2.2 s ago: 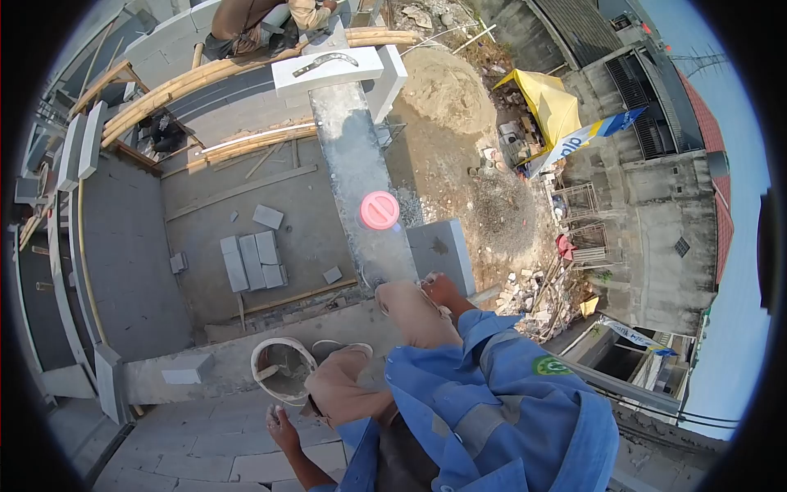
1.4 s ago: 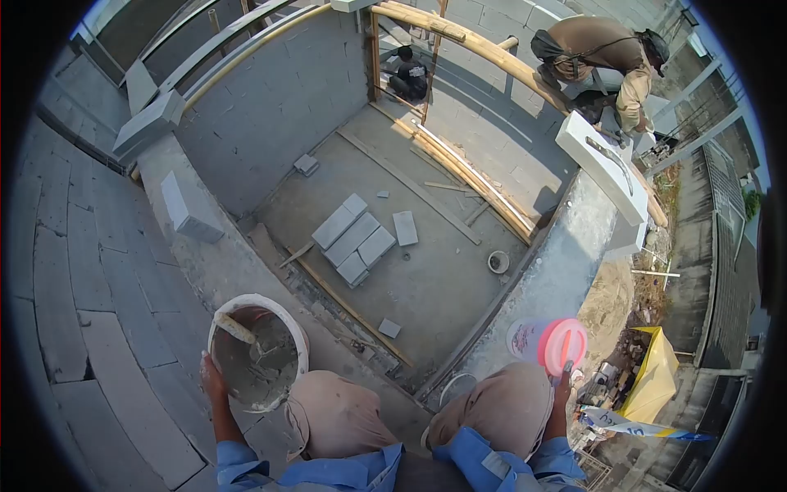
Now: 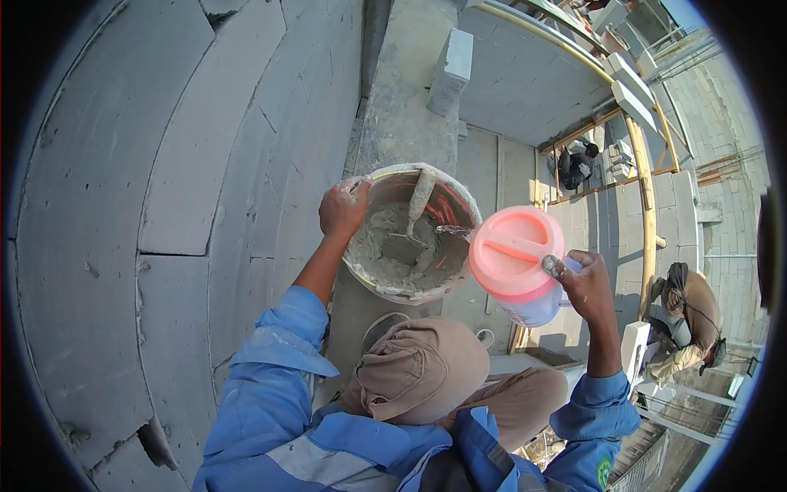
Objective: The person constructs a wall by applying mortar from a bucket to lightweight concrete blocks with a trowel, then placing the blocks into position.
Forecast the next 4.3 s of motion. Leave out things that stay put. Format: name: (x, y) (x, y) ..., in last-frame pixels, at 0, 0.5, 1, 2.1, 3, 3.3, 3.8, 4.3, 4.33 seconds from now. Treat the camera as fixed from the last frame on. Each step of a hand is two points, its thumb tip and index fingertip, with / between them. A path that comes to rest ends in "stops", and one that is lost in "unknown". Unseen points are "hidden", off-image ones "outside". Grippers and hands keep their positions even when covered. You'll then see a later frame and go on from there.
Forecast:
red mortar-crusted bucket: (408, 234) (410, 234) (410, 234) (395, 222) (420, 239) (457, 264) (463, 264) (468, 275) (470, 277)
plastic jug with pink lid: (521, 262) (523, 268) (498, 275) (569, 411) (567, 419) stops
wooden-handled trowel: (412, 221) (413, 221) (412, 223) (403, 208) (425, 227) (459, 248) (464, 257) (493, 267) (491, 267)
left hand: (368, 182)/(357, 182) (368, 182)/(357, 181) (368, 182)/(353, 182) (360, 176)/(351, 176) (384, 189)/(368, 187) (435, 207)/(420, 201) (465, 210)/(448, 203) (486, 235)/(472, 223) (487, 237)/(473, 224)
right hand: (545, 264)/(560, 278) (558, 279)/(559, 291) (519, 287)/(535, 288) (583, 426)/(569, 425) (591, 405)/(590, 404) (537, 325)/(549, 306) (477, 268)/(478, 260) (509, 288)/(515, 276) (505, 287)/(511, 278)

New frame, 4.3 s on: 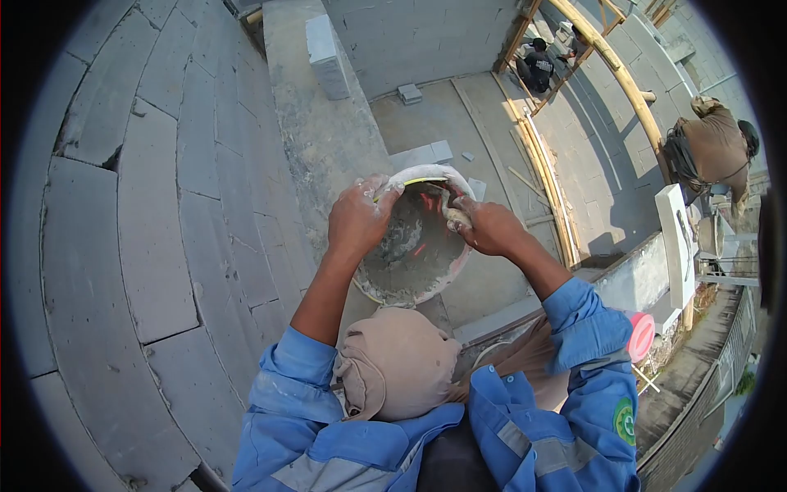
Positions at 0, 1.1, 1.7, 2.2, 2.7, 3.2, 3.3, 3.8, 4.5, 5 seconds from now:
wooden-handled trowel: (446, 212) (475, 242) (439, 313) (450, 286) (424, 307) (450, 277) (461, 264) (438, 288) (444, 269) (440, 255)
left hand: (394, 190)/(381, 184) (383, 217)/(380, 208) (400, 237)/(393, 229) (391, 240)/(384, 231) (408, 242)/(404, 235) (396, 240)/(392, 237) (389, 236)/(385, 233) (404, 244)/(399, 242) (386, 234)/(383, 232) (382, 224)/(378, 222)
right hand: (461, 227)/(467, 213) (486, 270)/(490, 252) (446, 326)/(448, 326) (458, 299)/(462, 289) (436, 321)/(428, 323) (475, 288)/(450, 290) (469, 293)/(469, 270) (444, 307)/(445, 290) (452, 297)/(452, 276) (452, 295)/(449, 265)

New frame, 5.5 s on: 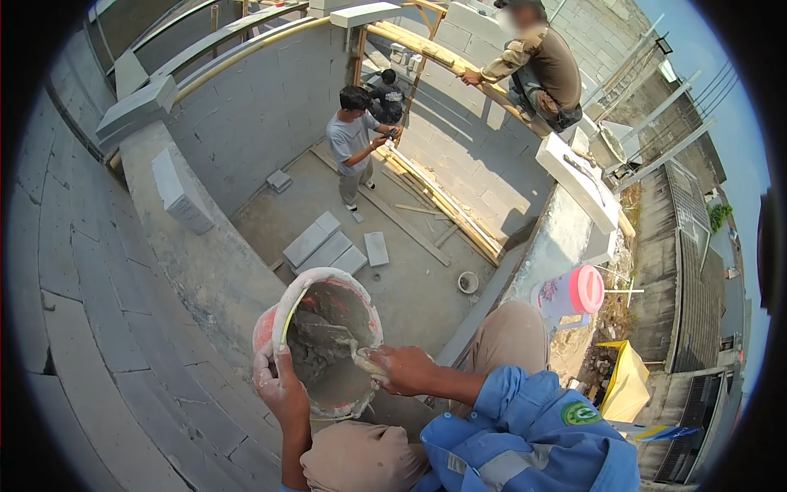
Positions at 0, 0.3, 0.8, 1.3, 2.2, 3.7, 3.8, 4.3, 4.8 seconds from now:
wooden-handled trowel: (353, 351) (355, 346) (364, 363) (368, 323) (357, 379) (348, 373) stops
left hand: (281, 349)/(279, 346) (282, 347)/(280, 345) (288, 345)/(282, 341) (302, 348)/(294, 342) (298, 339)/(291, 333) (269, 331)/(265, 326) stops
right hand: (379, 382)/(366, 352) (378, 378)/(374, 352) (380, 382)/(374, 379) (389, 350)/(372, 338) (393, 407)/(367, 376) (380, 396)/(362, 370) stops

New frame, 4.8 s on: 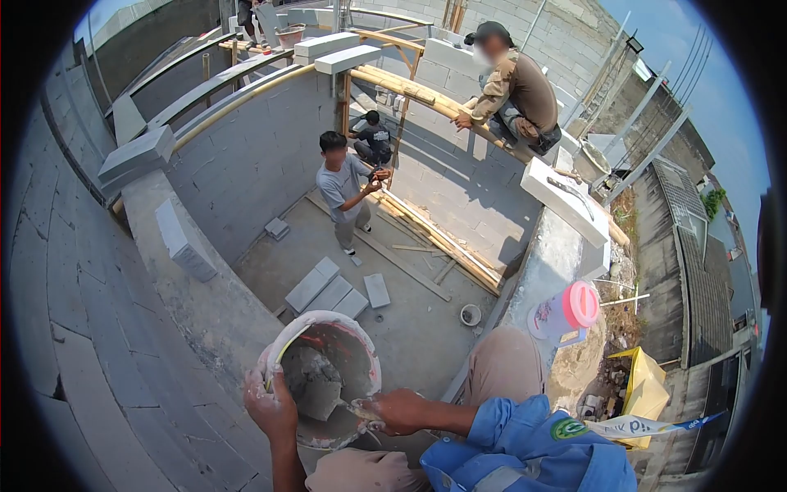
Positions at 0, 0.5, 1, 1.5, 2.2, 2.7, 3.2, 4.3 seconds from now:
wooden-handled trowel: (349, 405) (347, 405) (353, 365) (322, 387) (336, 378) (325, 383) (354, 407) (353, 400)
left hand: (275, 370)/(267, 366) (271, 371)/(271, 366) (278, 370)/(276, 366) (292, 372)/(290, 368) (272, 373)/(271, 370) (298, 372)/(294, 369) (288, 374)/(286, 374) (290, 370)/(282, 370)
right hand: (377, 426)/(364, 406) (376, 430)/(366, 407) (366, 387)/(359, 382) (345, 421)/(332, 393) (365, 403)/(347, 380) (351, 406)/(330, 379) (389, 422)/(364, 404) (383, 418)/(371, 397)

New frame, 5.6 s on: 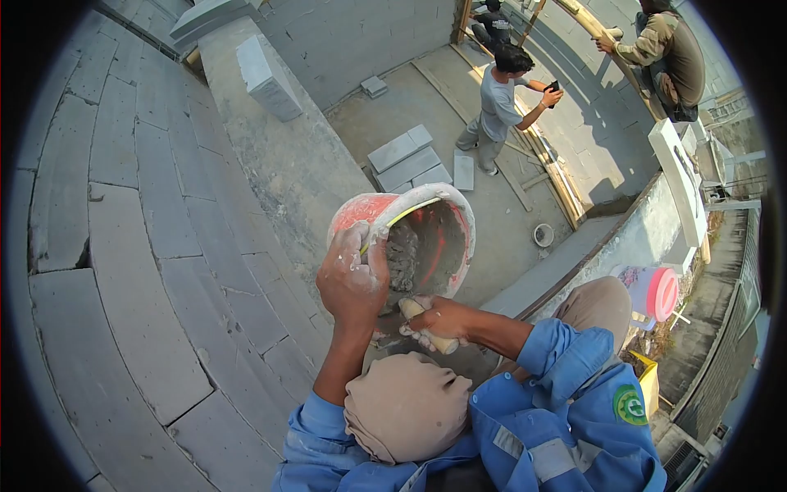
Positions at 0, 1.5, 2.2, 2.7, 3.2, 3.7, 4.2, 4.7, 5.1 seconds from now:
wooden-handled trowel: (406, 303) (410, 281) (437, 237) (418, 288) (399, 269) (421, 270) (440, 288) (439, 237) (421, 293)
left hand: (374, 236)/(361, 229) (361, 182)/(353, 181) (378, 187)/(368, 188) (373, 212)/(367, 202) (354, 217)/(343, 216) (348, 207)/(339, 206) (366, 209)/(355, 209) (386, 228)/(374, 221) (382, 223)/(369, 224)
right hand: (409, 328)/(408, 322) (425, 308)/(421, 289) (450, 266)/(450, 256) (423, 304)/(431, 303) (402, 272)/(393, 277) (437, 298)/(433, 279) (469, 314)/(458, 295) (453, 263)/(453, 248) (429, 310)/(432, 309)

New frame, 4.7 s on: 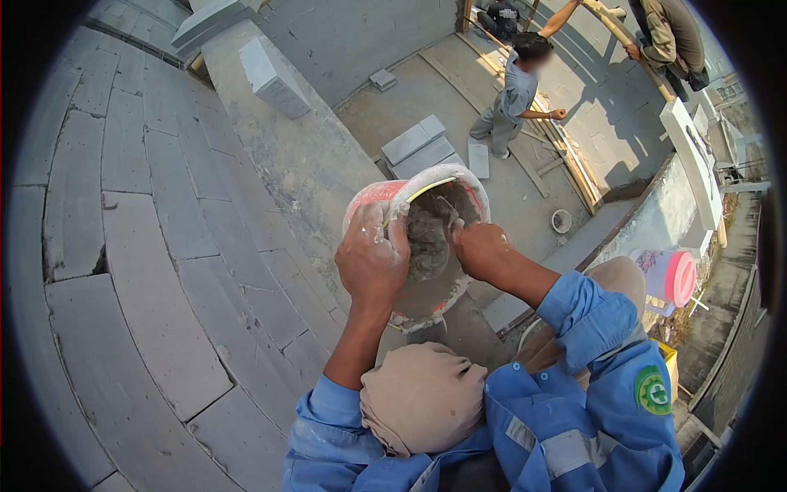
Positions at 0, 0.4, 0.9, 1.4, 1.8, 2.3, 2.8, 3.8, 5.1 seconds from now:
wooden-handled trowel: (453, 225) (437, 281) (438, 257) (456, 273) (450, 236) (422, 285) (434, 272) (445, 249) (429, 283)
left hand: (397, 216)/(385, 210) (392, 212)/(380, 214) (385, 211)/(372, 216) (378, 206)/(368, 204) (380, 213)/(368, 213) (395, 211)/(380, 214) (375, 208)/(366, 202) (387, 207)/(377, 207) (391, 217)/(379, 221)
right hand: (468, 251)/(467, 235) (445, 299)/(448, 298) (454, 284)/(449, 259) (490, 306)/(474, 282) (464, 261)/(462, 244) (428, 311)/(430, 305) (461, 308)/(450, 284) (460, 273)/(458, 261) (432, 296)/(431, 299)

